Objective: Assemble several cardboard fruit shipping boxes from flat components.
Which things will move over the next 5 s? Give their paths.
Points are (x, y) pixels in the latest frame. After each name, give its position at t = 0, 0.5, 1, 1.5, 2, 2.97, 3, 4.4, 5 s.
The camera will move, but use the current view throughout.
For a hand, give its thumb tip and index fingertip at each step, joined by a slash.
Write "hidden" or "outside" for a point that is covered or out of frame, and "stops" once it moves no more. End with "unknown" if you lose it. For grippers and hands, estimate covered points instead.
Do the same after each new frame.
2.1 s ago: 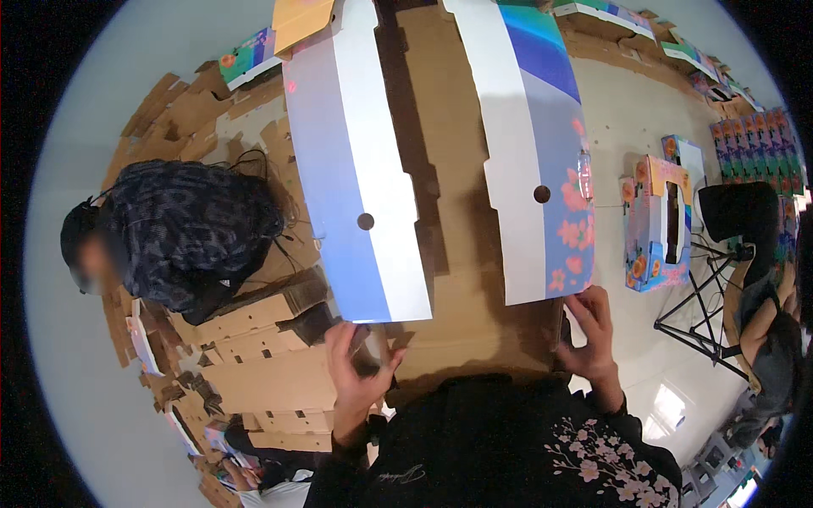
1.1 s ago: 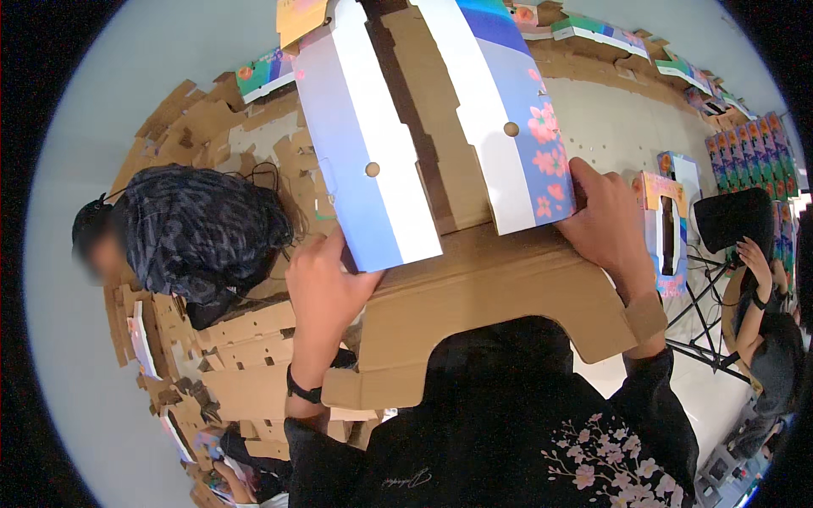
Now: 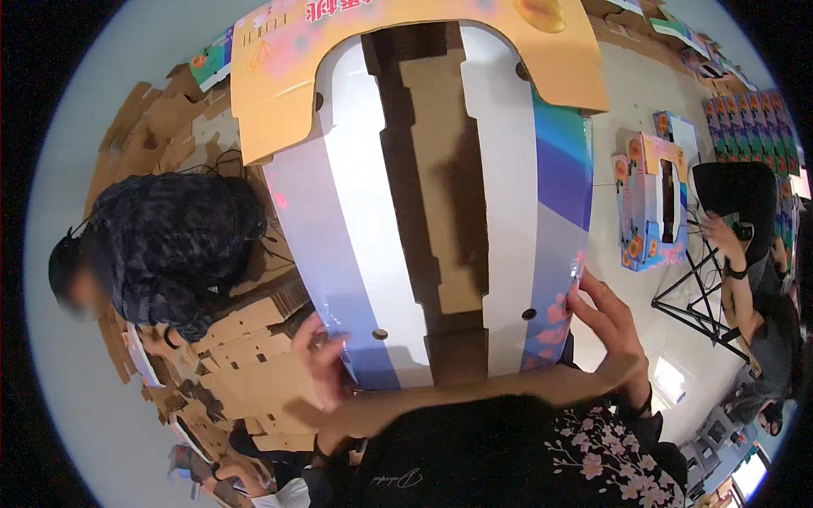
colorful cardboard peach box: (432, 197) (446, 196) (459, 203) (467, 200) (479, 206) (605, 136) (606, 143) (788, 203) (788, 203)
colorful cardboard peach box: hidden hidden hidden hidden hidden (400, 70) (400, 70) (386, 91) (346, 96)
left hand: (377, 361)/(330, 315) (350, 378)/(331, 294) (359, 366)/(342, 315) (366, 344)/(342, 292) (370, 346)/(351, 288) (582, 254)/(570, 187) (578, 258)/(576, 198) (370, 234)/(374, 225) (425, 217)/(378, 165)
right hand: (566, 361)/(575, 282) (600, 326)/(602, 251) (605, 331)/(597, 287) (601, 321)/(595, 285) (584, 329)/(586, 293) (632, 194)/(646, 172) (638, 192)/(646, 177) (489, 129)/(496, 131) (362, 295)/(344, 301)

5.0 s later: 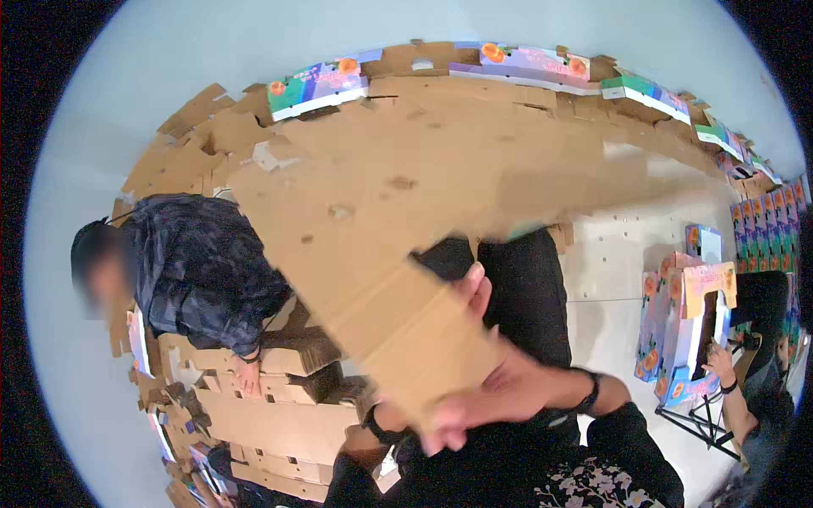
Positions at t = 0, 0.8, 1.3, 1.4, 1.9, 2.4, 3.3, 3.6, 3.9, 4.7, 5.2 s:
colorful cardboard peach box: (432, 197) (481, 281) (501, 304) (496, 305) (498, 284) (503, 245) (474, 267) (476, 279) (498, 278) (522, 261) (509, 289)
left hand: (491, 341)/(459, 283) (459, 421)/(453, 398) (329, 433)/(281, 406) (289, 384)/(240, 359) (336, 344)/(309, 310) (341, 323)/(328, 303) (315, 388)/(294, 355) (318, 395)/(297, 352) (322, 410)/(314, 354) (443, 386)/(455, 320) (401, 439)/(460, 405)
right hand: (442, 410)/(417, 407) (617, 364)/(614, 352) (635, 367)/(654, 353) (635, 368)/(654, 353) (636, 379)/(651, 355) (660, 362)/(676, 342) (641, 336)/(647, 298) (648, 356)/(647, 312) (666, 385)/(664, 337) (589, 395)/(625, 322) (596, 445)/(571, 404)

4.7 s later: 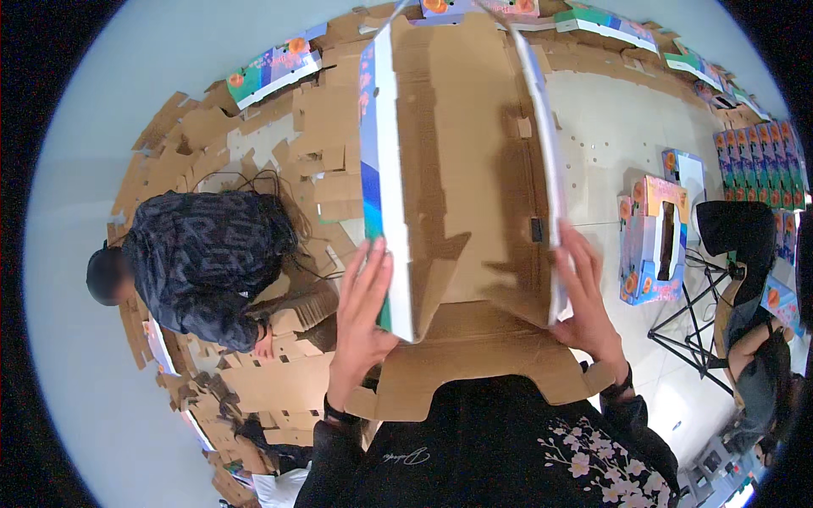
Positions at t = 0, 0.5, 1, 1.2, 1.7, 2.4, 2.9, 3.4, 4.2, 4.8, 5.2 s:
colorful cardboard peach box: (464, 197) (460, 223) (468, 220) (467, 207) (465, 209) (464, 206) (443, 174) (432, 260) (444, 142) (464, 185) (463, 177)
left hand: (402, 311)/(395, 254) (384, 365)/(424, 328) (414, 329)/(364, 297) (409, 311)/(370, 276) (389, 305)/(388, 265) (389, 299)/(391, 286) (352, 294)/(358, 285) (411, 324)/(447, 188) (286, 163)/(333, 148) (382, 200)/(346, 176) (426, 283)/(439, 230)
right hand: (539, 313)/(553, 243) (560, 363)/(523, 321) (555, 316)/(576, 269) (567, 288)/(580, 251) (566, 278)/(560, 249) (551, 265)/(548, 239) (592, 290)/(617, 199) (605, 316)/(602, 245) (587, 134)/(561, 114) (550, 184)/(541, 166) (521, 267)/(529, 209)

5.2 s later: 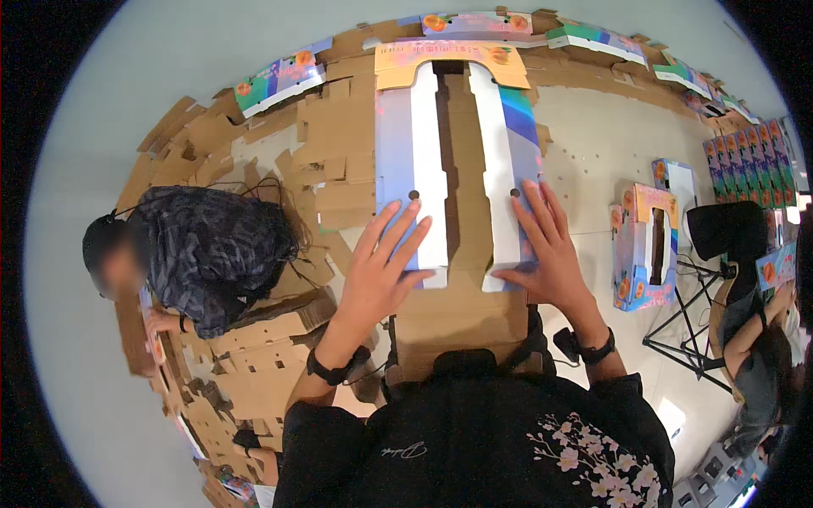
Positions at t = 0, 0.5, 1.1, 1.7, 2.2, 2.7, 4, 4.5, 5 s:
colorful cardboard peach box: (457, 178) (459, 172) (459, 178) (463, 163) (458, 210) (460, 220) (461, 206) (460, 203) (546, 159)
left hand: (423, 279)/(435, 225) (374, 279)/(337, 245) (409, 314)/(400, 280) (408, 263)/(385, 227) (399, 323)/(388, 294) (408, 359)/(417, 317) (388, 284)/(382, 249) (390, 262)/(384, 237) (538, 269)/(485, 218)
right hand: (512, 264)/(518, 207) (552, 265)/(581, 221) (527, 306)/(534, 271) (517, 272)/(531, 240) (539, 314)/(538, 285) (567, 353)/(561, 314) (555, 264)/(552, 235) (544, 252)/(552, 220) (531, 247)/(579, 207)

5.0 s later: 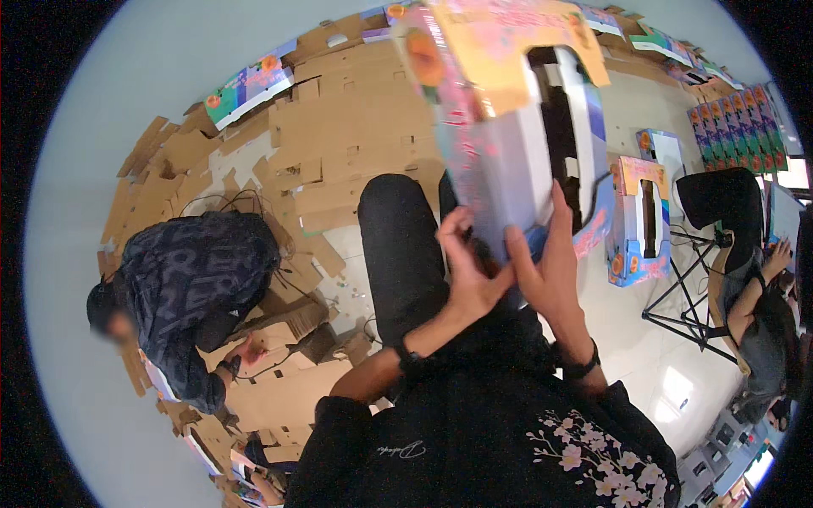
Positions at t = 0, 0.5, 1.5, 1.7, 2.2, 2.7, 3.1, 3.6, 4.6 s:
colorful cardboard peach box: (521, 140) (662, 210) stops
colorful cardboard peach box: (362, 133) (362, 133) (362, 133) (359, 108) (320, 71) (343, 145) (351, 155) (377, 206) (397, 207)
left hand: (523, 256)/(462, 208) (418, 246)/(412, 224) (407, 251)/(411, 244) (405, 251)/(409, 244) (406, 246)/(411, 239) (432, 191)/(369, 148) (405, 228)/(403, 212) (400, 368)/(397, 349) (393, 334)/(370, 290)
right hand: (512, 234)/(560, 188) (660, 233)/(674, 228) (470, 188)/(478, 184) (476, 185)/(496, 178) (479, 124)/(478, 132) (319, 314)/(317, 294) (414, 327)/(408, 310) (556, 275)/(550, 267) (583, 293)/(579, 258)

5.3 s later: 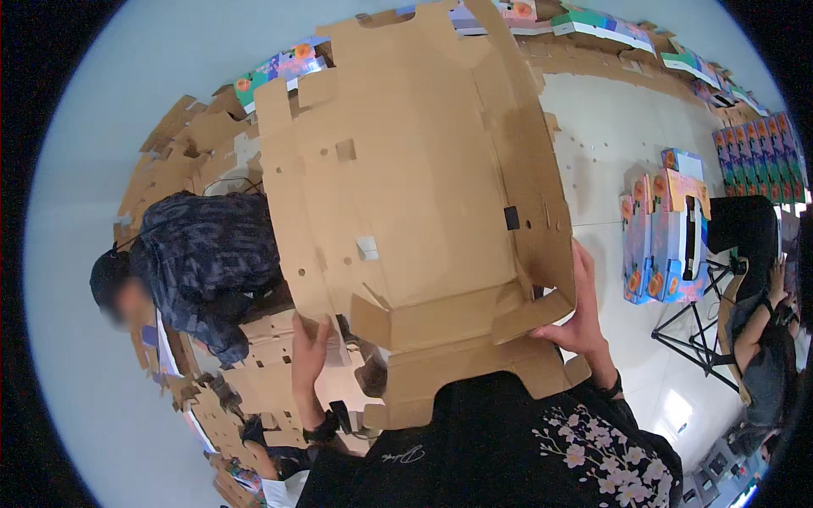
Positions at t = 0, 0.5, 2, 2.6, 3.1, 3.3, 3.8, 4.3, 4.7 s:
colorful cardboard peach box: (419, 203) (428, 207) (439, 206) (445, 206) (446, 206) (446, 207) (443, 207) (427, 202) (407, 230)
left hand: (326, 319)/(309, 307) (346, 380)/(310, 309) (406, 348)/(383, 306) (382, 322)/(361, 279) (384, 319)/(369, 276) (383, 310)/(370, 272) (386, 300)/(378, 266) (394, 300)/(376, 271) (337, 274)/(304, 211)
right hand: (522, 336)/(570, 242) (517, 336)/(559, 238) (580, 314)/(537, 279) (534, 270)/(535, 243) (554, 293)/(550, 258) (549, 288)/(548, 253) (549, 280)/(547, 248) (540, 255)/(546, 214) (563, 320)/(528, 297)

